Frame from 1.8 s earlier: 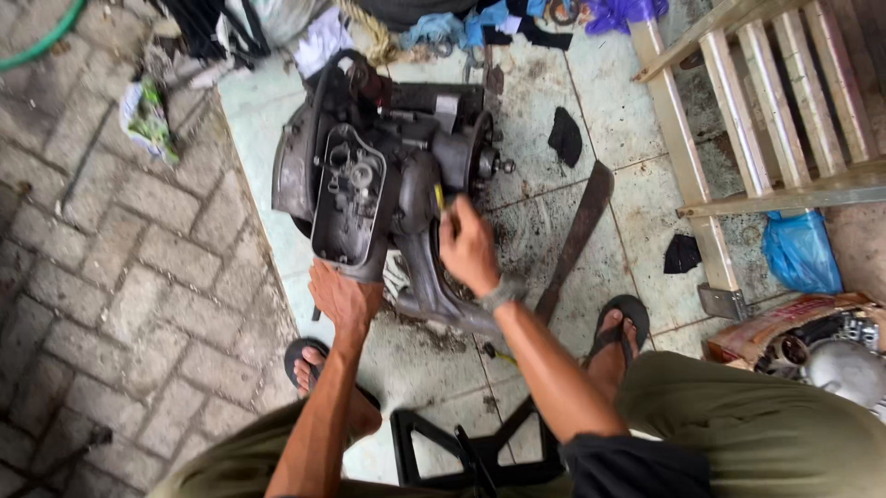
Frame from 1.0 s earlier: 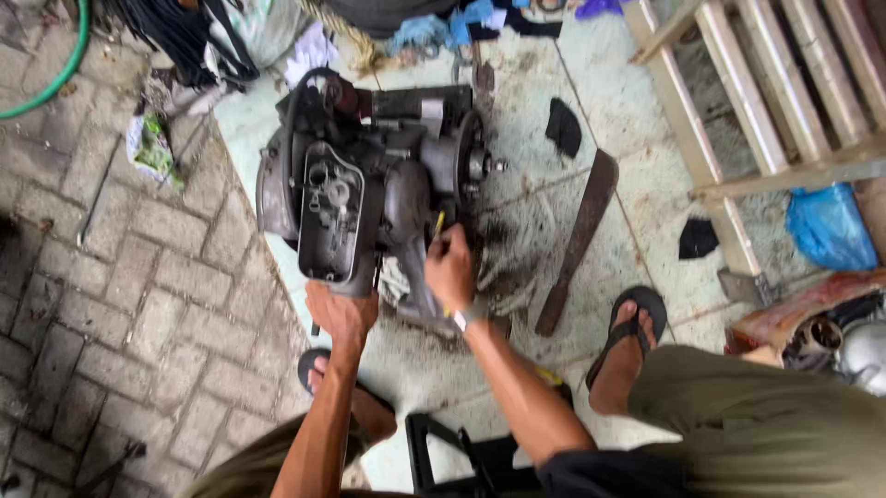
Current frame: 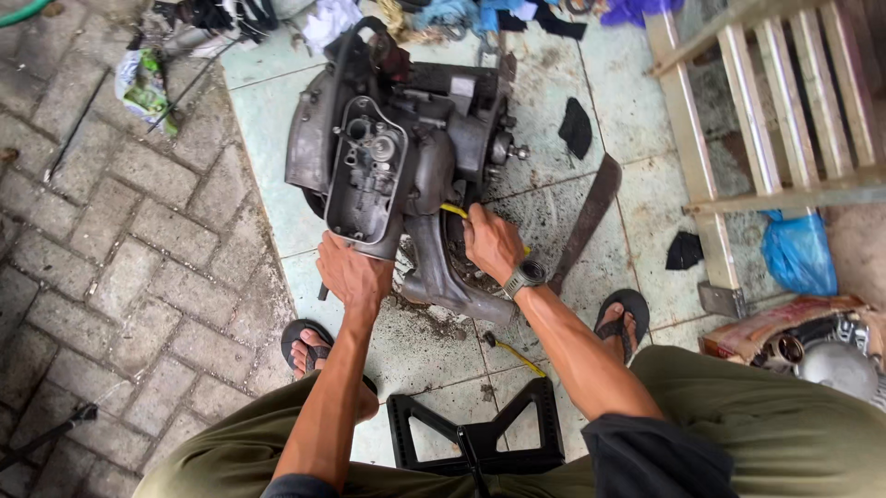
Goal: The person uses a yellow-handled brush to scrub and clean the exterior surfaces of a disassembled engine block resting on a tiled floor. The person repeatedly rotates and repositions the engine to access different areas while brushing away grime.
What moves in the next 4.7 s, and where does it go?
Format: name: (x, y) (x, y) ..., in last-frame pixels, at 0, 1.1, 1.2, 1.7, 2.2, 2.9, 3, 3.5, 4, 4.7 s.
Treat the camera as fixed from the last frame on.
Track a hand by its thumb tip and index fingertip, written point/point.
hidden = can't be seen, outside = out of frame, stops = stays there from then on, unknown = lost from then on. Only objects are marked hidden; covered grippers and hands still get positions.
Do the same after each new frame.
yellow-handled brush: (465, 216) (460, 227) (455, 230) (450, 236) (449, 247) (429, 253) (433, 248) (427, 254) (424, 257) (420, 253)
left hand: (379, 248)/(343, 237) (372, 255)/(339, 234) (372, 258)/(334, 232) (375, 254)/(328, 226) (373, 250)/(336, 228) (374, 247)/(342, 228) (371, 250)/(338, 230) (368, 244)/(332, 225) (373, 251)/(334, 228) (373, 244)/(327, 222)
right hand: (468, 224)/(471, 221) (463, 236)/(463, 234) (456, 236)/(458, 234) (454, 219)/(443, 227) (451, 224)/(444, 232) (433, 235)/(432, 240) (439, 231)/(439, 238) (435, 231)/(436, 242) (428, 236)/(434, 246) (422, 228)/(427, 240)

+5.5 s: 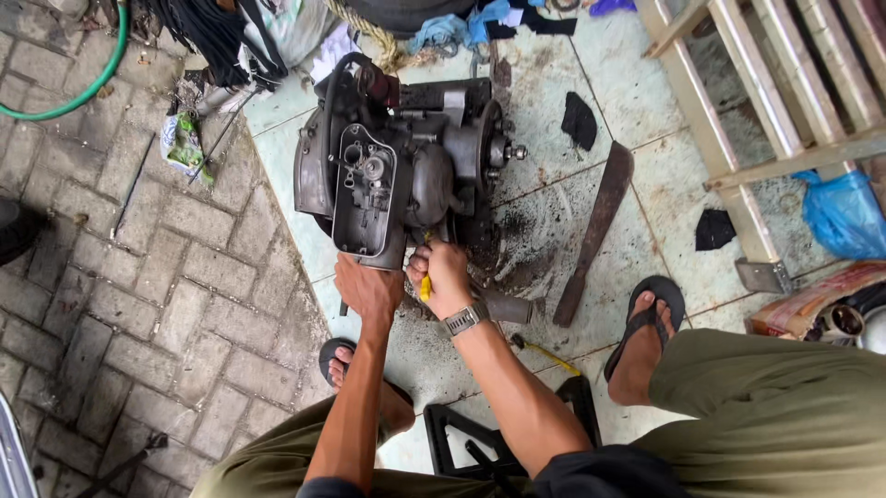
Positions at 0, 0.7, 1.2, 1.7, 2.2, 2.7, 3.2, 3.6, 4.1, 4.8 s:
grey metal engine block: (417, 183) (415, 180) (415, 182) (418, 185) (419, 182) (419, 182) (402, 188) (405, 190) (408, 187) (398, 186)
yellow-handled brush: (426, 266) (431, 263) (438, 254) (439, 256) (462, 268) (511, 253) (529, 242) (541, 255) (531, 249) (478, 229)
left hand: (384, 264)/(354, 249) (390, 269)/(346, 251) (387, 268)/(350, 251) (382, 266)/(345, 249) (383, 265)/(354, 254) (377, 263)/(350, 259) (388, 268)/(360, 256) (377, 266)/(377, 271) (381, 261)/(374, 268) (372, 278)/(369, 286)
right hand: (424, 242)/(432, 251) (436, 242)/(433, 249) (437, 239)/(442, 239) (438, 239)/(442, 241) (448, 244)/(465, 259) (514, 231)/(517, 236) (528, 237)/(531, 224) (540, 252)/(543, 244) (529, 254)/(529, 246) (490, 239)/(480, 230)

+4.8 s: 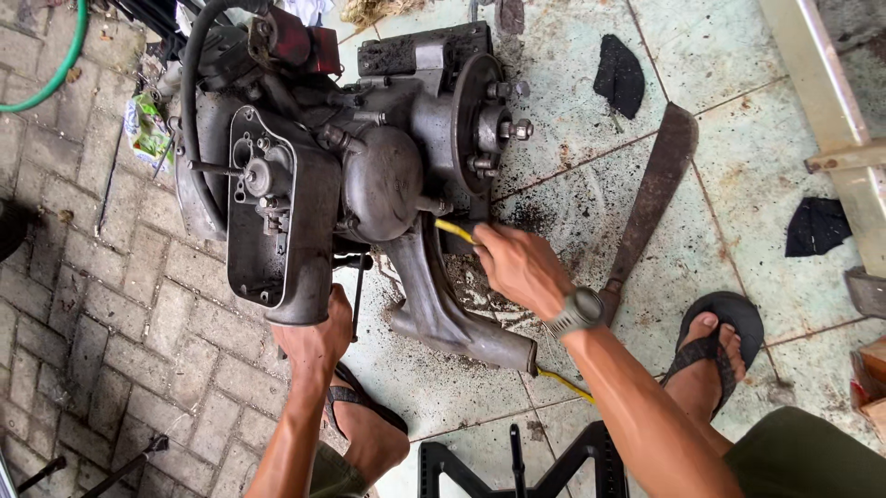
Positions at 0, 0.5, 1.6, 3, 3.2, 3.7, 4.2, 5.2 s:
grey metal engine block: (364, 183) (359, 177) (351, 174) stops
yellow-handled brush: (471, 238) (464, 240) (456, 235) (486, 259) (457, 261) (458, 247) (466, 274) (469, 276)
left hand: (332, 304)/(330, 314) (328, 293)/(325, 298) (314, 291)/(319, 307) (308, 285)/(315, 299) (314, 291)/(318, 305) (311, 299)/(317, 303) (309, 291)/(313, 299) (310, 286)/(317, 302)
right hand: (486, 252)/(474, 238) (485, 247)/(461, 239) (457, 254)/(454, 250) (500, 265)/(491, 262) (464, 273)/(461, 272) (466, 256)/(469, 257) (465, 278)/(476, 279) (466, 281)/(473, 285)

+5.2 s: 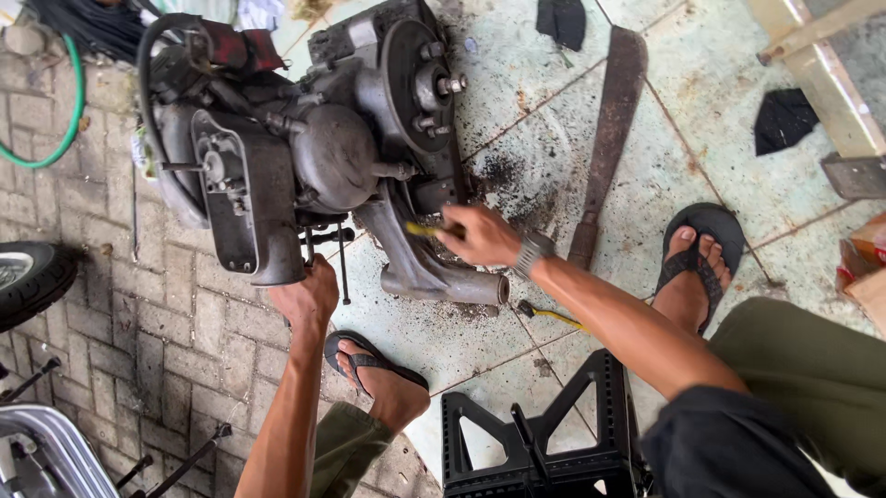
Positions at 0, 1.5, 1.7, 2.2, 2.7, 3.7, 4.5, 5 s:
grey metal engine block: (321, 159) (318, 151) (321, 151) (320, 153) (324, 151) (334, 156) stops
yellow-handled brush: (442, 230) (422, 213) (424, 215) (422, 214) (440, 228) (450, 234) (452, 244) (444, 257)
left hand: (308, 266)/(317, 279) (308, 258)/(315, 271) (308, 262)/(315, 273) (308, 266)/(314, 275) (312, 258)/(316, 266) (322, 262)/(320, 259) (333, 253)/(305, 255) (317, 248)/(297, 250)
right hand: (440, 235)/(447, 237) (415, 220)/(426, 224) (414, 211)/(422, 222) (404, 209)/(422, 220) (443, 240)/(447, 236) (447, 236)/(443, 238) (449, 253)/(454, 257) (448, 263)/(457, 268)

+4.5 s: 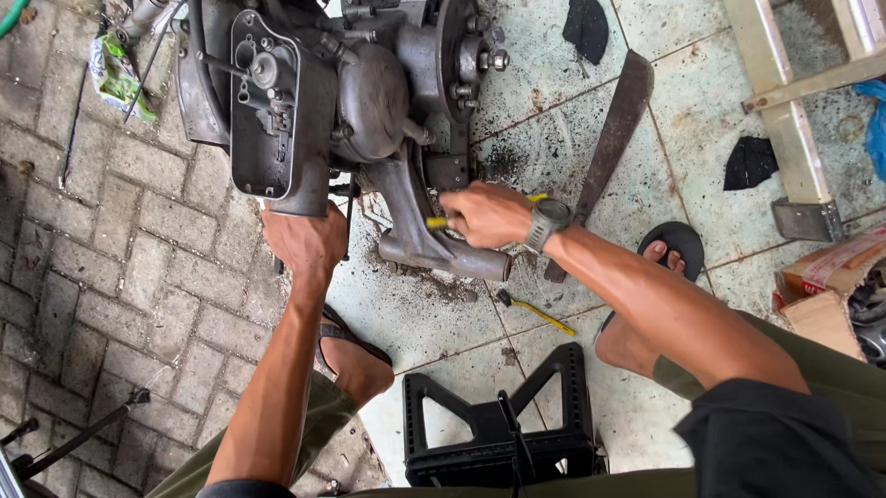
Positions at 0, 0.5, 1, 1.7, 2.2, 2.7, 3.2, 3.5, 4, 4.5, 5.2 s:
yellow-handled brush: (460, 219) (447, 231) (458, 231) (446, 229) (442, 187) (504, 191) (446, 190) (441, 187) (448, 177) (434, 152) (443, 170)
left hand: (328, 208)/(295, 206) (319, 198)/(291, 197) (325, 199)/(292, 187) (320, 206)/(297, 191) (317, 201)/(295, 199) (319, 209)/(315, 214) (322, 207)/(296, 201) (327, 209)/(282, 194) (330, 215)/(290, 193) stops
right hand: (456, 226)/(459, 232) (451, 237)/(458, 244) (458, 242)/(471, 244) (450, 239)/(461, 247) (443, 203)/(450, 204) (501, 189)/(494, 189) (457, 203)/(454, 200) (452, 194)/(444, 194) (458, 184)/(452, 185) (439, 163)/(436, 163) (446, 181)/(444, 179)

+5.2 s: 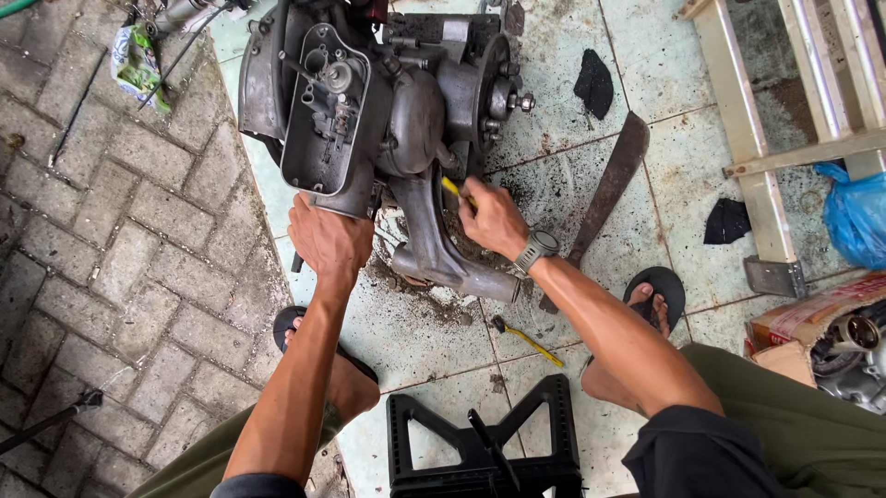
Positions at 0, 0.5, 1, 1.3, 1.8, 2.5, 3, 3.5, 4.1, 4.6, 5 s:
yellow-handled brush: (462, 198) (454, 178) (454, 191) (468, 200) (468, 201) (451, 200) (469, 209) (459, 207) (461, 223) (497, 274) (501, 292)
left hand: (353, 222)/(321, 202) (349, 218)/(318, 200) (352, 223)/(320, 202) (350, 220)/(319, 202) (352, 215)/(318, 203) (349, 215)/(314, 200) (348, 211)/(318, 200) (346, 212)/(313, 196) (349, 212)/(316, 190) (367, 211)/(328, 187) (368, 205)/(330, 190)
right hand: (463, 208)/(462, 206) (458, 188)/(456, 190) (452, 197)/(453, 197) (454, 183)/(453, 188) (447, 184)/(454, 201) (447, 201)/(452, 210) (471, 218)/(475, 219) (464, 213)/(466, 223) (465, 231)/(462, 223) (493, 285)/(491, 281) (501, 306)/(498, 302)

